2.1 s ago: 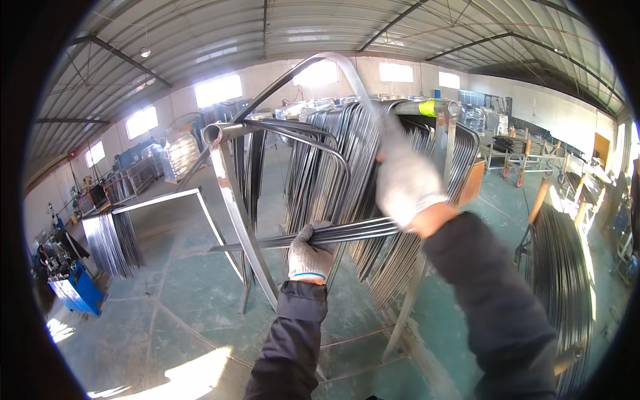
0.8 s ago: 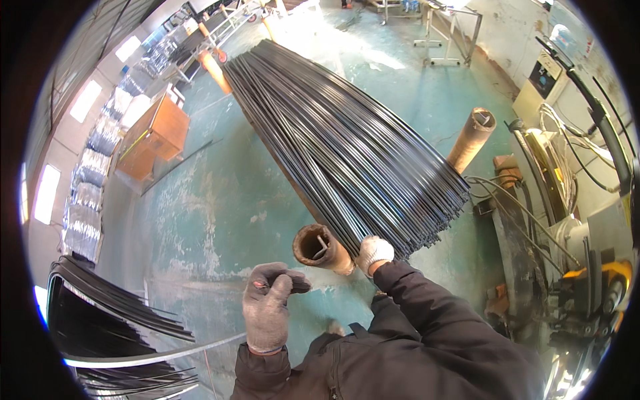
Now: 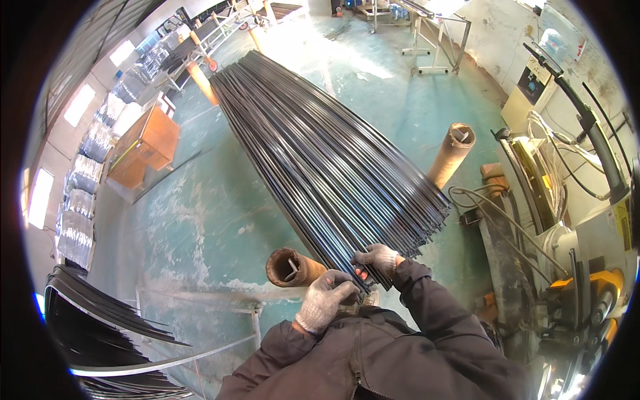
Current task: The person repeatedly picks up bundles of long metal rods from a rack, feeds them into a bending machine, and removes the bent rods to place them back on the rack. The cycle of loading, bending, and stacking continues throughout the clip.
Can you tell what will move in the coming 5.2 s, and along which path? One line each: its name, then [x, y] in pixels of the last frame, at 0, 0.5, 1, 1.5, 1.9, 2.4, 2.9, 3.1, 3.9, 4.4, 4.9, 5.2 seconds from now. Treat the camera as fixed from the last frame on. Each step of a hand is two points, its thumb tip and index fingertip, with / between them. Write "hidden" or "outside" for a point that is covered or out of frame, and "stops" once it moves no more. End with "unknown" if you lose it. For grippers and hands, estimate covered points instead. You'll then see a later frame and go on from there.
bundle of dark metal rods: [300, 205] [297, 209] [328, 222] [375, 281] [457, 280] [520, 292] [549, 297] [549, 295] [545, 328] [546, 328] [572, 300] [585, 269]
left hand: [350, 286]/[351, 283] [334, 296]/[335, 294] [350, 258]/[356, 263] [403, 261]/[402, 267] [546, 251]/[545, 246] [579, 186]/[576, 183] [565, 188]/[566, 196] [571, 202]/[571, 209] [570, 206]/[571, 213] [578, 216]/[576, 225] [564, 183]/[565, 191] [529, 118]/[534, 127]
right hand: [355, 255]/[356, 261] [349, 273]/[359, 264] [412, 349]/[428, 347] [478, 393]/[477, 399] outside/[515, 399] [552, 382]/[551, 379] [577, 351]/[578, 345] [576, 347]/[575, 342] [565, 348]/[567, 342] [569, 353]/[565, 344] [528, 362]/[523, 361] [502, 350]/[499, 348]

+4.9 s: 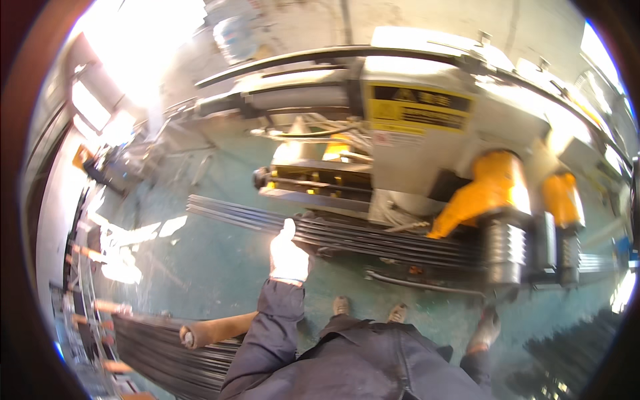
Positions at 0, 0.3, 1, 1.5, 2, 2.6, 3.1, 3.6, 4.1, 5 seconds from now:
bundle of dark metal rods: [455, 252] [416, 251] [399, 247] [469, 261] [469, 261] [469, 261] [509, 258] [505, 252] [527, 262] [532, 266]
left hand: [286, 219]/[302, 213] [213, 205]/[226, 199] [190, 202]/[204, 201] [229, 241]/[240, 237] [319, 267]/[322, 263] [310, 277]/[313, 276] [260, 218]/[284, 221] [201, 132]/[209, 105] [571, 71]/[543, 35] [601, 116]/[597, 84]
right hand: [491, 309]/[488, 308] [455, 326]/[450, 327] [440, 340]/[434, 346] [443, 320]/[447, 319] [458, 312]/[459, 311] [488, 308]/[484, 305] [533, 270]/[520, 264] [543, 249]/[540, 242] [531, 250]/[535, 236] [534, 245]/[532, 239]

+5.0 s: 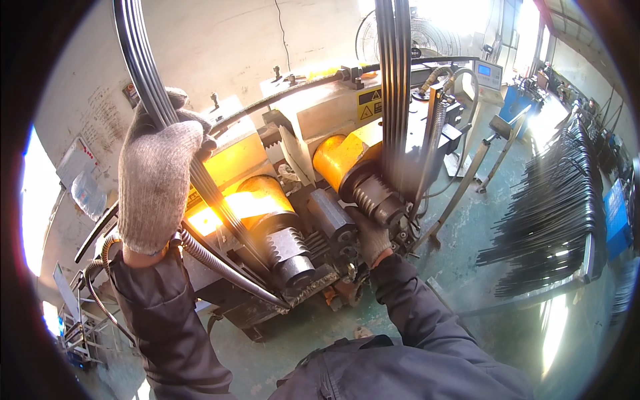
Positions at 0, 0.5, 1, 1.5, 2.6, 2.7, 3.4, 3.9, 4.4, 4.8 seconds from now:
bundle of dark metal rods: [318, 247] [316, 245] [316, 245] [319, 246] [321, 246] [327, 257] outside hidden hidden hidden
left hand: [194, 125]/[187, 102] [193, 125]/[186, 104] [181, 126]/[176, 114] [171, 154]/[167, 129] [169, 155]/[160, 137] [152, 200]/[138, 172] unknown
right hand: [349, 217]/[348, 213] [351, 222]/[346, 210] [348, 218]/[347, 213] [348, 223]/[347, 220] [348, 230]/[343, 221] [366, 244]/[353, 226] [363, 388]/[355, 381] unknown

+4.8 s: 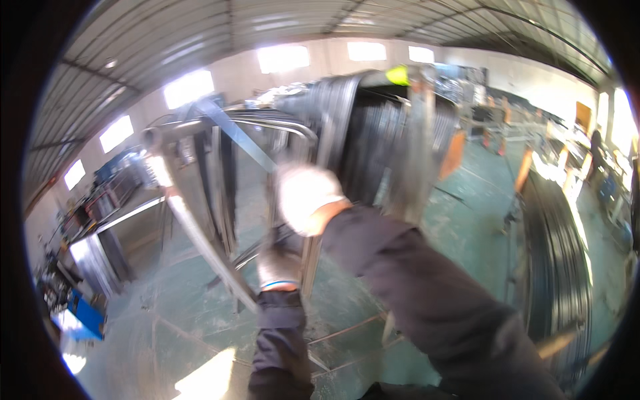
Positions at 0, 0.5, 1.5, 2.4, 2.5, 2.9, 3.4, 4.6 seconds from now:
bundle of dark metal rods: [295, 185] [313, 225] hidden hidden hidden hidden hidden hidden
bundle of dark metal rods: hidden hidden [551, 308] [561, 318] [557, 331] [554, 359] hidden hidden
left hand: [268, 231]/[276, 222] [401, 321]/[405, 322] [546, 354]/[542, 353] [558, 366]/[553, 370] [559, 363]/[554, 369] [564, 371]/[563, 372] unknown
right hand: [288, 183]/[289, 177] [458, 339]/[462, 325] [539, 363]/[538, 366] unknown

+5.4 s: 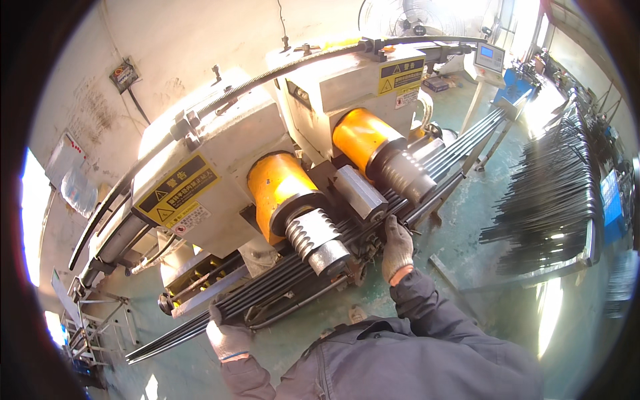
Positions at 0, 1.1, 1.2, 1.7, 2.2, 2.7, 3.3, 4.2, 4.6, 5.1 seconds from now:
bundle of dark metal rods: [352, 235] [285, 278] [284, 275] [312, 262] [312, 260] [312, 260] [312, 260] [351, 227] [365, 223] [357, 227]
left hand: [206, 311]/[214, 300] [158, 345]/[163, 335] [145, 352]/[148, 344] [132, 360]/[137, 354] [168, 362]/[168, 358] [257, 352]/[250, 340] [245, 337]/[244, 328] [98, 297]/[108, 279] [92, 209]/[90, 192] [204, 87]/[190, 66]
right hand: [394, 214]/[379, 220] [403, 275]/[404, 278] [404, 280]/[404, 283] [396, 314]/[398, 322] [387, 297]/[390, 297] [395, 281]/[397, 281] [403, 274]/[404, 274] [376, 195]/[365, 195] [372, 188]/[366, 182] [362, 202]/[359, 190]

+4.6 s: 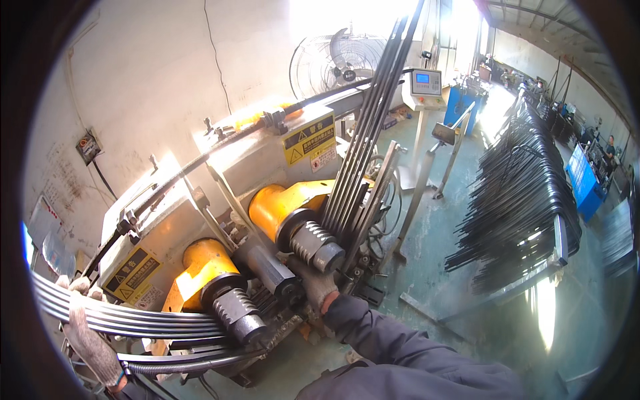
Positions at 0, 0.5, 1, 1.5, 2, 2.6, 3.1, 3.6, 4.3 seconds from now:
bundle of dark metal rods: [265, 302] [265, 303] [260, 305] [261, 304] [261, 304] [262, 304] [257, 296] [261, 301] outside
left hand: [71, 292]/[68, 277] [117, 216]/[108, 196] [117, 218]/[109, 197] [116, 217]/[107, 196] [112, 219]/[104, 201] [119, 254]/[110, 223] [118, 255]/[110, 226] [117, 253]/[110, 229] unknown
right hand: [291, 259]/[290, 252] [291, 270]/[289, 258] [292, 263]/[292, 256] [294, 265]/[289, 255] [290, 262]/[288, 253] [293, 267]/[289, 263] [294, 271]/[288, 264] [295, 276]/[288, 266] [335, 334]/[330, 336]

